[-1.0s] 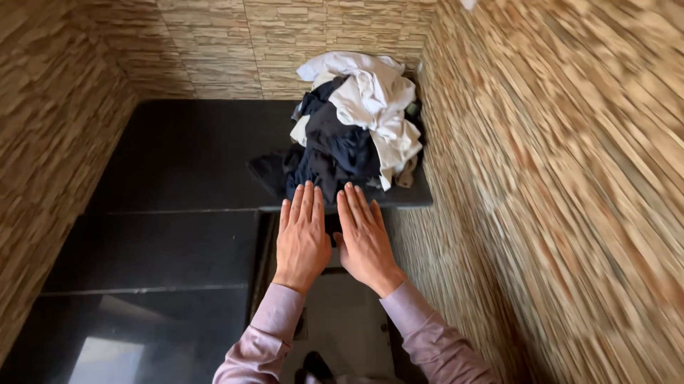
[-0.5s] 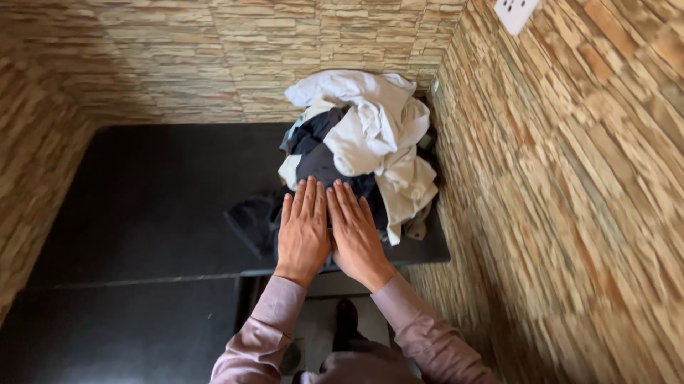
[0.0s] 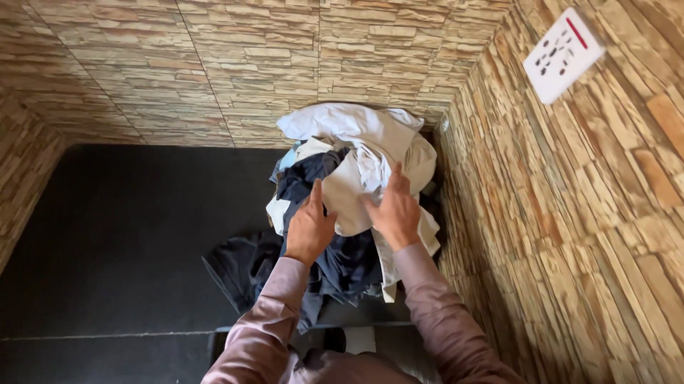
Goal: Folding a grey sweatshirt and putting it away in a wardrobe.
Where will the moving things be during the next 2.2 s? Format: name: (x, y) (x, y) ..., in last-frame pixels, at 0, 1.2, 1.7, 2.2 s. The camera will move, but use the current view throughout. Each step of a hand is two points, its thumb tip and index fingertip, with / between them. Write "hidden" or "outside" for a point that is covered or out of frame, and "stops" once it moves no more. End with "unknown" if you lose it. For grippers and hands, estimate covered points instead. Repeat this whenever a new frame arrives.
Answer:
off-white sweatshirt: (358, 187) (239, 174) (252, 179) (118, 165)
white shirt: (331, 121) (331, 121) (331, 121) (307, 158)
left hand: (336, 215)/(313, 179) (147, 137)/(149, 136) (265, 196)/(219, 124) (83, 164)/(96, 149)
right hand: (364, 195)/(401, 161) (323, 190)/(320, 158) (282, 167)/(278, 149) (306, 187)/(310, 161)

